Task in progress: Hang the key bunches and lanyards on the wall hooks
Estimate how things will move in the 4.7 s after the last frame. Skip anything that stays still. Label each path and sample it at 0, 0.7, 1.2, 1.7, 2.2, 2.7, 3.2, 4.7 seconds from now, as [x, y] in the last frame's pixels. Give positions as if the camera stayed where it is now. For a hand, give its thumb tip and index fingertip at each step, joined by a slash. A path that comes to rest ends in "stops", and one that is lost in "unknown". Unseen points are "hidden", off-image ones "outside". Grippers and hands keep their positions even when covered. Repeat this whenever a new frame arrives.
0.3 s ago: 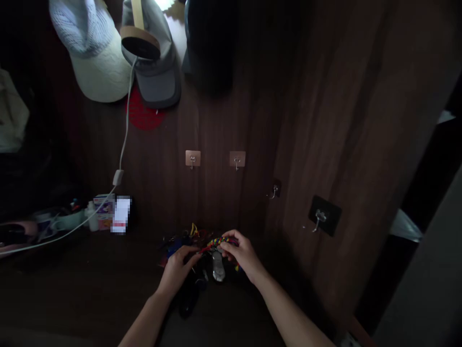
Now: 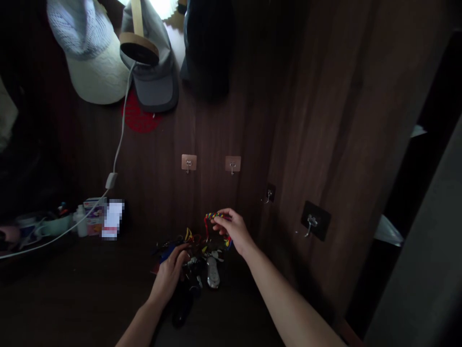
red and yellow braided lanyard with keys: [215, 227] [233, 178] [235, 187] [234, 191] [236, 198] stops
yellow cord loop keychain: [188, 236] [188, 236] [188, 236] [188, 236] [188, 236] [188, 236] [188, 236] [213, 246]
left hand: [185, 252]/[189, 247] [186, 254]/[191, 254] [187, 253]/[191, 254] [187, 253]/[190, 255] [187, 254]/[189, 253] [160, 253]/[163, 244] [184, 248]/[186, 239] [215, 250]/[211, 236]
right hand: [215, 217]/[218, 215] [237, 166]/[239, 165] [245, 182]/[246, 183] [236, 209]/[236, 208] [224, 243]/[223, 240] [219, 257]/[216, 256] [217, 262]/[211, 261] [219, 252]/[219, 246]

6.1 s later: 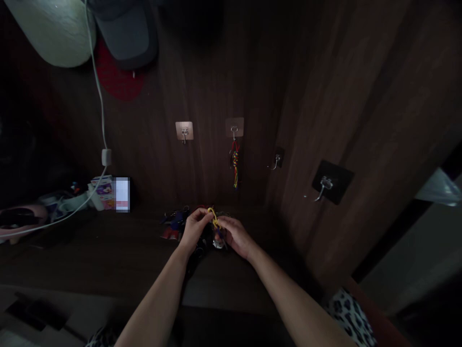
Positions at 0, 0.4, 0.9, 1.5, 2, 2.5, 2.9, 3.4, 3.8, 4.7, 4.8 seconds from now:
yellow cord loop keychain: [214, 220] [225, 213] [233, 210] [236, 203] [236, 157] [235, 153] stops
left hand: [214, 214]/[211, 217] [200, 208]/[202, 209] [204, 220]/[206, 220] [203, 219]/[206, 220] [203, 219]/[206, 220] [203, 219]/[206, 220] [202, 219]/[205, 220] [202, 219]/[205, 220] [191, 212]/[192, 209] [183, 219]/[181, 211] [185, 220]/[183, 212]
right hand: [217, 220]/[216, 223] [226, 215]/[226, 216] [231, 211]/[233, 211] [235, 203]/[238, 205] [235, 155]/[238, 158] [233, 149]/[233, 151] [232, 160]/[234, 162] [231, 194]/[235, 191] [227, 219]/[227, 218] [226, 221]/[222, 221] [226, 221]/[222, 221]

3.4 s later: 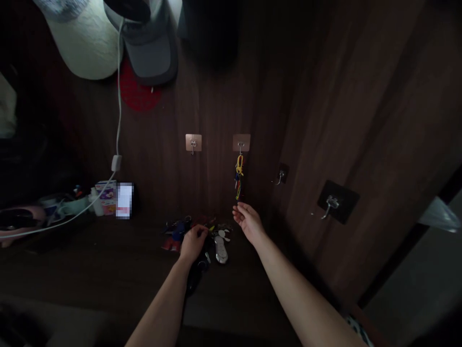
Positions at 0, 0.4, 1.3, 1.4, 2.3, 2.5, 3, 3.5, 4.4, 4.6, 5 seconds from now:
left hand: [206, 231]/[208, 231] [195, 223]/[196, 219] [186, 229]/[184, 221] [188, 230]/[186, 222] [190, 230]/[193, 225] [191, 220]/[194, 219] [208, 222]/[212, 220] [213, 226]/[214, 220] [213, 227]/[211, 229] stops
right hand: [236, 206]/[239, 204] [231, 232]/[231, 230] [229, 234]/[226, 234] [229, 234]/[226, 234] [229, 234]/[226, 235] [229, 234]/[226, 234] [220, 231]/[216, 231] [216, 234]/[217, 231] [217, 231]/[222, 230] [216, 233]/[218, 229] [220, 230]/[217, 230]

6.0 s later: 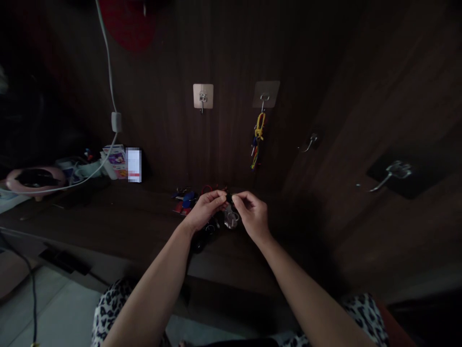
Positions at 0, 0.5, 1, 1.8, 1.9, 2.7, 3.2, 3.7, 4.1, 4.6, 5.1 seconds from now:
keys with black loop: [229, 200] [229, 201] [229, 199] [231, 200] [231, 200] [226, 197] [223, 199] [222, 200] [232, 205] [246, 189] [252, 183]
left hand: [227, 198]/[227, 199] [228, 198]/[228, 199] [226, 197]/[226, 198] [230, 201]/[227, 203] [230, 201]/[227, 203] [223, 193]/[222, 196] [220, 190]/[220, 197] [218, 189]/[216, 199] [205, 182]/[210, 196] [198, 182]/[204, 193] [196, 182]/[203, 193]
right hand: [234, 197]/[233, 203] [234, 198]/[232, 203] [234, 198]/[230, 202] [235, 194]/[232, 197] [235, 194]/[231, 197] [231, 197]/[229, 202] [231, 196]/[223, 203] [231, 196]/[221, 202] [231, 196]/[227, 199] [248, 188]/[246, 186] [252, 185]/[252, 179]

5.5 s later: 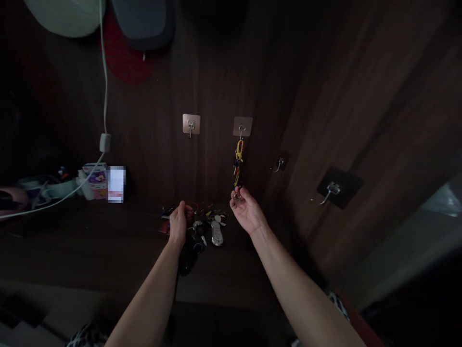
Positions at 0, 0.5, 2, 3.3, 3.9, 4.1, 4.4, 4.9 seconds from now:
keys with black loop: [237, 195] [239, 184] [240, 156] [240, 160] stops
left hand: [185, 201]/[191, 211] [185, 200]/[191, 211] [188, 200]/[193, 212] [189, 201]/[193, 212] [189, 201]/[193, 212] [188, 201]/[193, 212] [179, 200]/[186, 209] [157, 209]/[158, 207]
right hand: [240, 190]/[242, 188] [241, 175]/[242, 176] [243, 145]/[241, 150] [242, 165]/[245, 160] [241, 179]/[243, 176] [239, 193]/[240, 190] [237, 209]/[238, 206] [237, 210]/[237, 208]

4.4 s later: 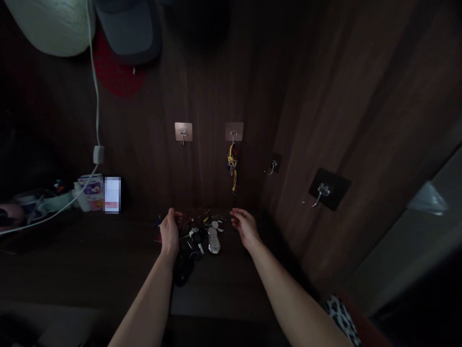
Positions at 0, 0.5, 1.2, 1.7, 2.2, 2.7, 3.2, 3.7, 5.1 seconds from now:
silver keys with red cord: hidden hidden hidden hidden hidden [192, 217] [205, 218] [214, 219] [221, 215]
left hand: [173, 208]/[181, 216] [152, 218]/[153, 215] [190, 227]/[190, 222] [178, 212]/[179, 215] [169, 209]/[170, 211] [190, 209]/[191, 211] [204, 218]/[206, 218] [209, 222]/[213, 228] [207, 220]/[209, 225]
right hand: [233, 214]/[234, 211] [233, 215]/[233, 213] [231, 214]/[231, 213] [232, 214]/[231, 213] [233, 215]/[232, 213] [218, 216]/[214, 213] [204, 224]/[203, 224] [221, 209]/[222, 213] [239, 202]/[238, 203]

